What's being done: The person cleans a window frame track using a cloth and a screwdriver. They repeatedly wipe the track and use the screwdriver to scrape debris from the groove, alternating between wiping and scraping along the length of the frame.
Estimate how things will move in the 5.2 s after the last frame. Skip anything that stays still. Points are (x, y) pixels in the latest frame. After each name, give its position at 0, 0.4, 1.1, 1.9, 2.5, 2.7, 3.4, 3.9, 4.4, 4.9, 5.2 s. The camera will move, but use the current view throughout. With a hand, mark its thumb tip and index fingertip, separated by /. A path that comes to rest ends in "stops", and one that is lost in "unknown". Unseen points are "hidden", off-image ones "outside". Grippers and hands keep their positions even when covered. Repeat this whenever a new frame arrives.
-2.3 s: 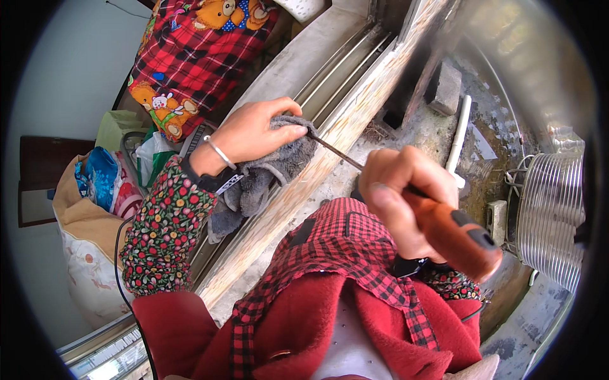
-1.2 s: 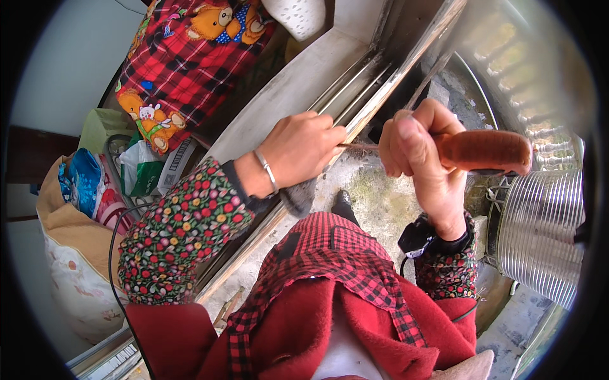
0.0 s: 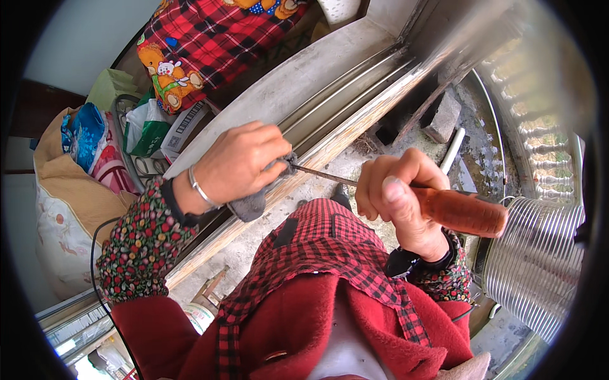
grey cloth: (255, 195) (265, 189) (357, 107) (289, 148) (369, 88) (354, 78) (411, 65) (364, 85) (372, 95) (372, 26) (312, 106)
orange-handled screwdriver: (430, 203) (437, 104) (462, 58) (384, 39) (472, 12) (544, 94) (549, 133) (543, 145) (522, 170) (530, 181) (522, 168)
left hand: (279, 165)/(282, 153) (303, 168)/(301, 153) (386, 85)/(379, 75) (311, 136)/(305, 125) (393, 72)/(391, 54) (353, 66)/(352, 42) (420, 40)/(415, 31) (354, 58)/(359, 42) (385, 79)/(385, 74) outside (324, 102)/(327, 89)
right hand: (387, 182)/(395, 196) (391, 83)/(403, 115) (424, 37)/(451, 57) (348, 36)/(355, 61) outside/(451, 3) (503, 46)/(496, 72) (561, 114)/(549, 133) (571, 160)/(558, 168) (551, 183)/(538, 193) (556, 189)/(542, 198) (545, 167)/(532, 180)

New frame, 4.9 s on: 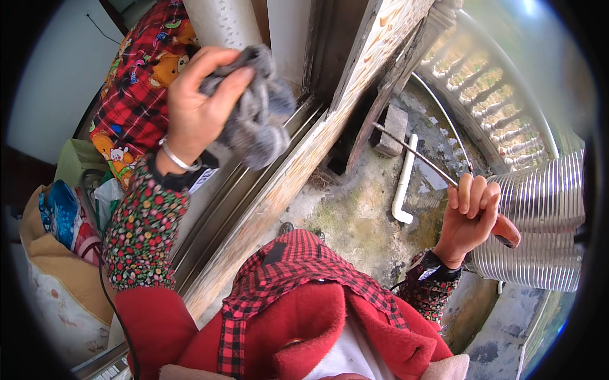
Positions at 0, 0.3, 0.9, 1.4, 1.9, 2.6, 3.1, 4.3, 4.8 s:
grey cloth: (254, 106) (230, 186) (247, 183) (250, 177) (248, 178) (243, 178) (229, 194) (251, 169) outside
orange-handled screwdriver: (466, 195) (450, 188) (367, 175) (278, 231) (253, 236) (279, 198) (242, 202) (366, 166) (477, 223)
left hand: (243, 72)/(238, 60) (240, 179)/(240, 167) (263, 163)/(262, 153) (265, 164)/(264, 153) (264, 163)/(263, 152) (263, 163)/(262, 151) (258, 164)/(260, 151) (263, 171)/(261, 150) outside
right hand: (500, 193)/(485, 207) (479, 179)/(466, 196) (305, 166)/(333, 164) (263, 204)/(277, 195) (251, 218)/(259, 203) (267, 182)/(277, 164) (247, 183)/(251, 169) (325, 132)/(336, 140) (465, 196)/(462, 204)

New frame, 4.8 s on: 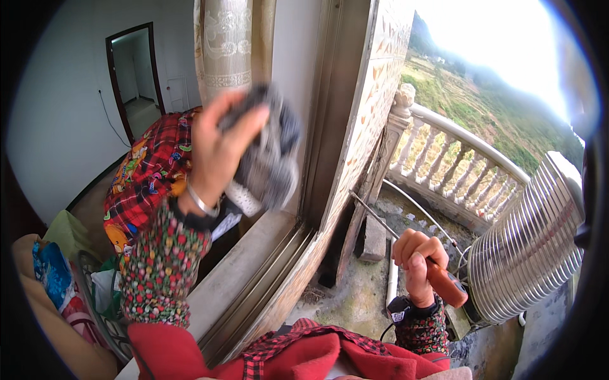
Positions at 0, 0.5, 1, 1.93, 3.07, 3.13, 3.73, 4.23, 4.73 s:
grey cloth: (264, 147) (316, 145) (303, 227) (329, 168) (306, 209) (305, 211) (273, 231) (271, 248) (261, 274)
orange-handled screwdriver: (428, 266) (454, 269) (441, 266) (443, 269) (447, 272) (446, 272) (422, 267) (407, 267) (369, 271)
left hand: (260, 115)/(254, 105) (314, 152)/(317, 130) (300, 231)/(306, 220) (325, 149)/(332, 131) (304, 191)/(310, 174) (305, 196)/(312, 181) (279, 219)/(280, 203) (267, 244)/(275, 229) (269, 259)/(275, 247)
right hand: (412, 254)/(415, 261) (452, 261)/(447, 267) (438, 257)/(435, 265) (437, 259)/(435, 268) (443, 262)/(441, 272) (440, 262)/(439, 272) (407, 254)/(408, 264) (393, 257)/(397, 265) (339, 267)/(351, 270)

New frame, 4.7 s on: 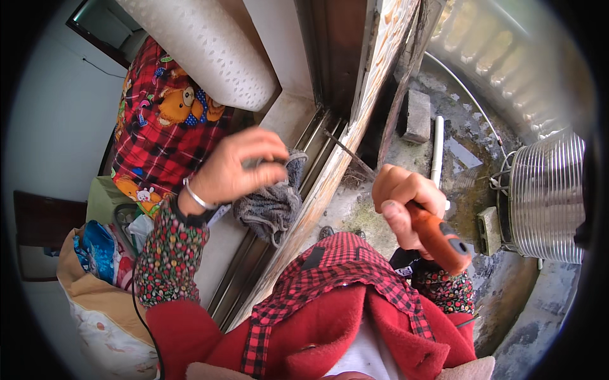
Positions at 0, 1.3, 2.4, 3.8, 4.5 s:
orange-handled screwdriver: (421, 218) (448, 230) (469, 229) (460, 225) (458, 218)
left hand: (279, 178)/(285, 158) (314, 117)/(320, 110) (306, 125)/(313, 114) (315, 126)/(315, 123) (295, 125)/(305, 112)
right hand: (375, 208)/(394, 210) (418, 214)/(428, 220) (455, 212)/(454, 220) (443, 206)/(448, 213) (441, 199)/(445, 206)

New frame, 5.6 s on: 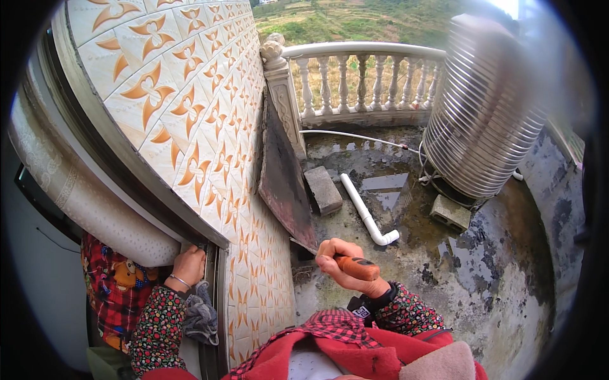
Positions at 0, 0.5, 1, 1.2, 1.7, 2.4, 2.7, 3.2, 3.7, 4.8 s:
orange-handled screwdriver: (344, 264) (332, 266) (326, 268) (325, 269) (322, 269) (350, 264) (338, 264) (325, 263) (323, 262) (220, 252)
left hand: (203, 260)/(202, 259) (210, 265)/(212, 251) (211, 263)/(212, 247) (211, 262)/(211, 247) (210, 261)/(211, 250) (211, 257)/(210, 255) (211, 258)/(213, 247) (225, 261)/(228, 245) (228, 260)/(230, 245) (228, 262)/(224, 243)
right hand: (316, 261)/(326, 262) (305, 263)/(316, 265) (300, 266)/(311, 268) (299, 267)/(310, 270) (297, 268)/(307, 270) (320, 263)/(332, 266) (309, 263)/(321, 265) (299, 261)/(312, 265) (298, 259)/(311, 264) (202, 260)/(215, 258)

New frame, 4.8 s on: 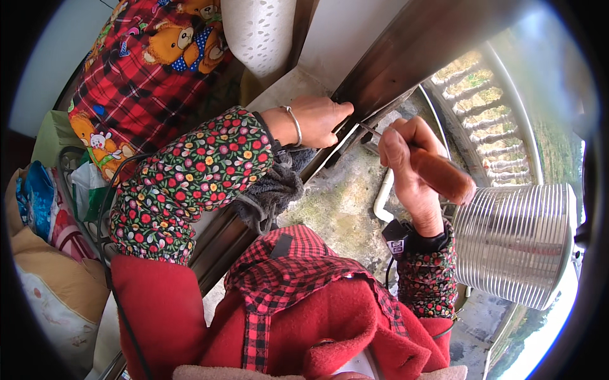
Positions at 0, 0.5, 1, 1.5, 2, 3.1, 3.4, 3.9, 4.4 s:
orange-handled screwdriver: (422, 163) (393, 105) (386, 80) (420, 129) (407, 131) (495, 240) (481, 235) (474, 241) (485, 247)
left hand: (333, 135)/(344, 113) (334, 137)/(342, 127) (343, 133)/(350, 124) (331, 136)/(334, 126) (332, 133)/(336, 122) (334, 140)/(334, 137) (315, 132)/(313, 131) (315, 120)/(312, 120) (377, 136)/(380, 134)
right hand: (377, 137)/(395, 153) (334, 106)/(355, 114) (325, 95)/(340, 103) (359, 115)/(381, 125) (351, 130)/(376, 134) (477, 217)/(477, 227) (467, 216)/(470, 227) (461, 224)/(464, 234) (480, 230)/(474, 240)

